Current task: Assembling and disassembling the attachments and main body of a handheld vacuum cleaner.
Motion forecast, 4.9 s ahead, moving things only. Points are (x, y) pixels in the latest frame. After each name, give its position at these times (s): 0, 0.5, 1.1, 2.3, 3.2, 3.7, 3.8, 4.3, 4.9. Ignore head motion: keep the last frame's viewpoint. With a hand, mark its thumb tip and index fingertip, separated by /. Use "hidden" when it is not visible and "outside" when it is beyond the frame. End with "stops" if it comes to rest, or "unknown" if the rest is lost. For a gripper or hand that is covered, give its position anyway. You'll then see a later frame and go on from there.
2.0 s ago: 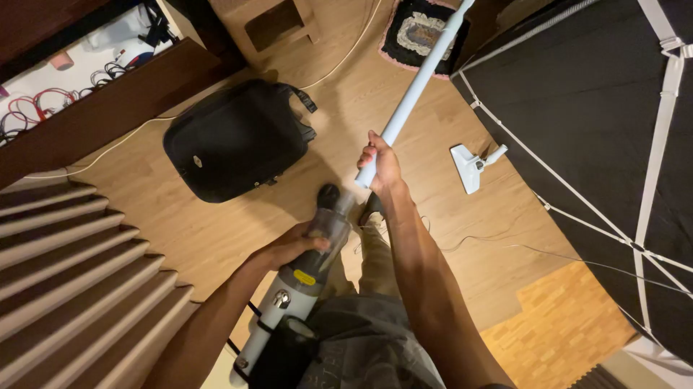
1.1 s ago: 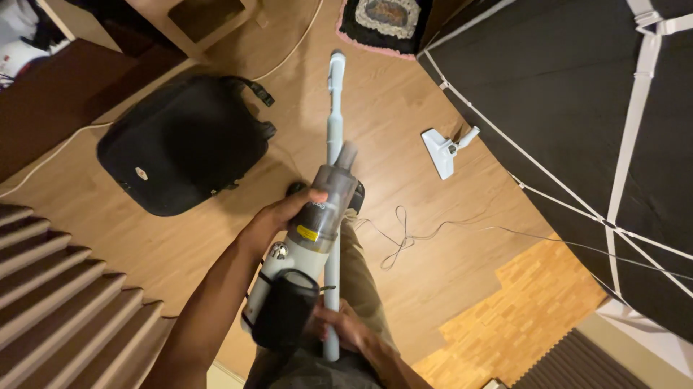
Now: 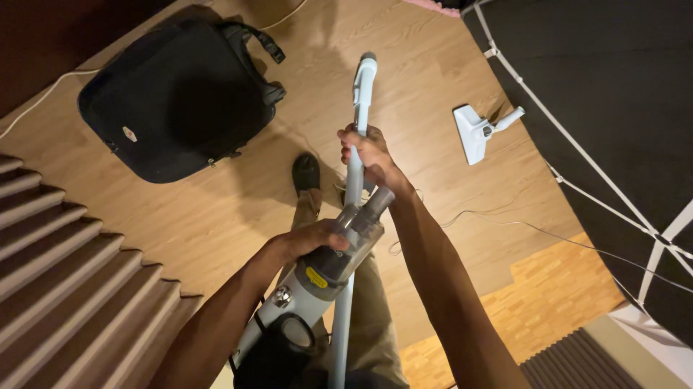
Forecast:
handheld vacuum main body: (306, 290) (309, 288) (317, 185) (335, 133) (334, 125) (327, 126) stops
light blue extension tube: (344, 290) (346, 286) (375, 204) (376, 148) (364, 151) (358, 164) (355, 169) (366, 177) (373, 191)
light blue brush nozzle: (362, 103) (361, 111) (414, 72) (386, 77) (387, 81) (409, 72) (413, 79) (439, 114) (472, 156)
left hand: (343, 244)/(355, 242) (346, 242)/(352, 245) (341, 138)/(337, 135) (349, 107)/(338, 92) (351, 102)/(339, 91) (374, 146)/(371, 148) (372, 150)/(371, 151) (379, 169)/(375, 167) (387, 188)/(385, 184)
right hand: (339, 133)/(344, 133) (352, 134)/(348, 128) (399, 101)/(402, 104) (387, 66)/(388, 67) (393, 70)/(390, 72) (395, 79)/(393, 82) (398, 85)/(398, 88) (422, 117)/(422, 120) (449, 157)/(449, 160)

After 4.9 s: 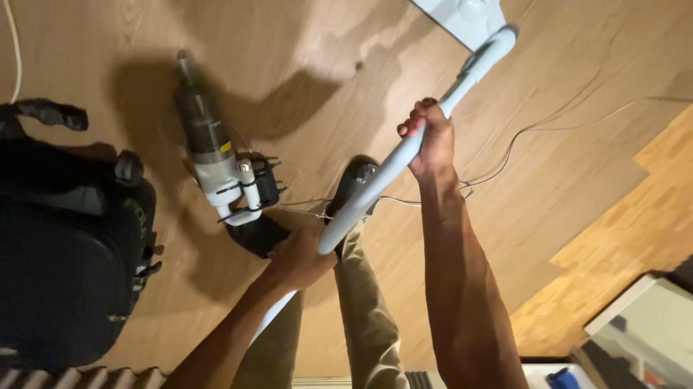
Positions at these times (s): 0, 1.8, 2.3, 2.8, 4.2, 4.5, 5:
handheld vacuum main body: (217, 160) (217, 160) (217, 160) (217, 160) (241, 190) (271, 234) (269, 255)
light blue extension tube: (325, 246) hidden outside stops
light blue brush nozzle: (471, 73) (545, 84) (537, 93) (440, 46) (251, 35) (235, 2) (202, 50)
right hand: (422, 106)/(426, 111) (535, 86)/(524, 90) (539, 92)/(524, 96) (433, 52)/(414, 62) (249, 33)/(239, 53) (226, 3)/(221, 28) (190, 72)/(201, 90)

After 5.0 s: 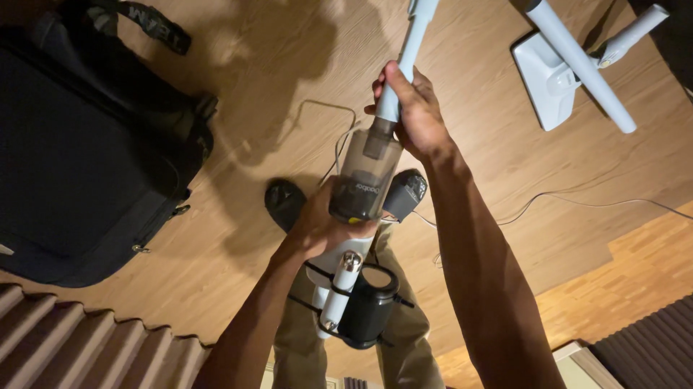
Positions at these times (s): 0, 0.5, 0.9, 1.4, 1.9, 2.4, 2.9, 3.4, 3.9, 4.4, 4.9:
handheld vacuum main body: (352, 238) (349, 240) (346, 242) (347, 262) (349, 264) (350, 269) (363, 291) outside hidden hidden hidden
light blue brush nozzle: (409, 52) (401, 68) (396, 70) (397, 77) (383, 76) (384, 79) (402, 52) hidden hidden hidden hidden
left hand: (374, 227)/(355, 187) (371, 231)/(349, 185) (368, 232)/(347, 185) (369, 254)/(349, 209) (370, 252)/(347, 209) (374, 262)/(348, 219) (388, 287)/(345, 223) outside unknown
right hand: (392, 65)/(381, 80) (386, 73)/(378, 91) (380, 80)/(374, 92) (375, 114)/(371, 124) (359, 108)/(359, 121) (361, 119)/(359, 127) (402, 109)/(396, 82) outside unknown

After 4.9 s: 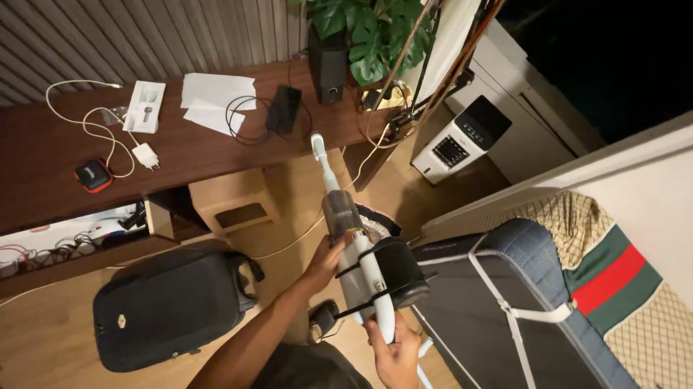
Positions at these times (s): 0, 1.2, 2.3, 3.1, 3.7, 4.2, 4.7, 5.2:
handheld vacuum main body: (360, 259) (357, 170) (367, 135) (373, 137) (368, 143) (366, 169) (376, 168) (378, 165)
light blue brush nozzle: (324, 162) (358, 99) (372, 61) (377, 64) (369, 68) (369, 98) (381, 99) (378, 98)
left hand: (348, 235)/(355, 247) (352, 161)/(362, 158) (365, 110)/(381, 128) (371, 120)/(380, 135) (362, 132)/(372, 148) (360, 151)/(372, 166) (373, 151)/(383, 169) (374, 149)/(382, 167)
right hand: (370, 323)/(371, 319) (346, 202)/(349, 204) (355, 163)/(354, 172) (365, 152)/(363, 162) (362, 160)/(359, 170) (358, 192)/(359, 198) (369, 186)/(367, 196) (372, 181)/(370, 191)

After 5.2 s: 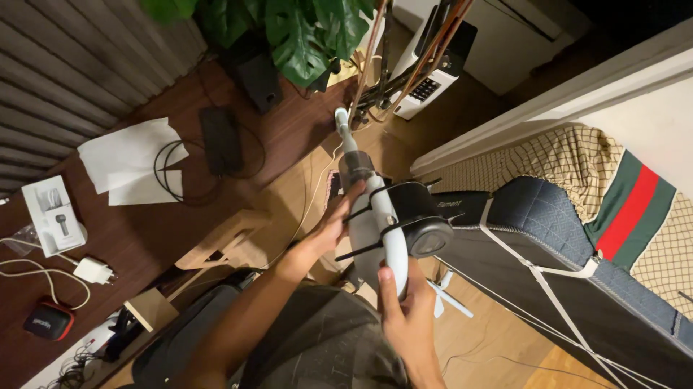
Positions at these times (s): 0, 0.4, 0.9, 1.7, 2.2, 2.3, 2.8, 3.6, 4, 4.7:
handheld vacuum main body: (375, 216) (377, 232) (381, 243) (379, 257) (368, 266) (364, 268) (343, 278) (308, 299) (289, 313) (250, 339)
light blue brush nozzle: (344, 130) (338, 144) (328, 161) (300, 194) (284, 213) (281, 215) (253, 231) (207, 267) (183, 288) (134, 332)
left hand: (360, 185)/(374, 195) (359, 202)/(375, 208) (358, 215)/(371, 216) (347, 233)/(362, 233) (338, 244)/(358, 245) (333, 245)/(355, 245) (312, 259)/(339, 258) (276, 288)/(307, 276) (257, 304)/(287, 285) (219, 332)/(244, 308)
right hand: (385, 269)/(384, 270) (395, 290)/(391, 289) (410, 305)/(405, 300) (421, 316)/(419, 309) (411, 326)/(411, 318) (405, 331)/(407, 320) (389, 344)/(390, 332) (363, 363)/(362, 343) (349, 372)/(348, 350) outside/(311, 371)

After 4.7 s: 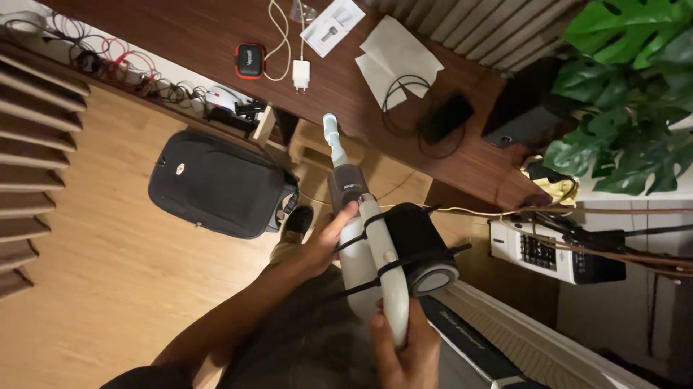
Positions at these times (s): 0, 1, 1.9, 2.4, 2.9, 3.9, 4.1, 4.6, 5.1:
handheld vacuum main body: (368, 234) (315, 198) (277, 169) (254, 154) (273, 166) (371, 225) (382, 234) (412, 257) (444, 284)
light blue brush nozzle: (335, 139) (261, 105) (214, 79) (185, 65) (213, 74) (337, 134) (354, 144) (398, 166) (443, 193)
left hand: (352, 204)/(368, 213) (296, 172)/(318, 181) (257, 146)/(284, 158) (236, 136)/(263, 149) (254, 142)/(282, 155) (350, 197)/(366, 211) (362, 204)/(376, 220) (391, 225)/(402, 233) (426, 248)/(430, 260)
right hand: (377, 316)/(384, 304) (328, 269)/(338, 260) (292, 238)/(301, 229) (265, 216)/(279, 209) (288, 231)/(297, 222) (390, 300)/(394, 289) (402, 312)/(406, 299) (423, 340)/(428, 323) (453, 367)/(457, 354)

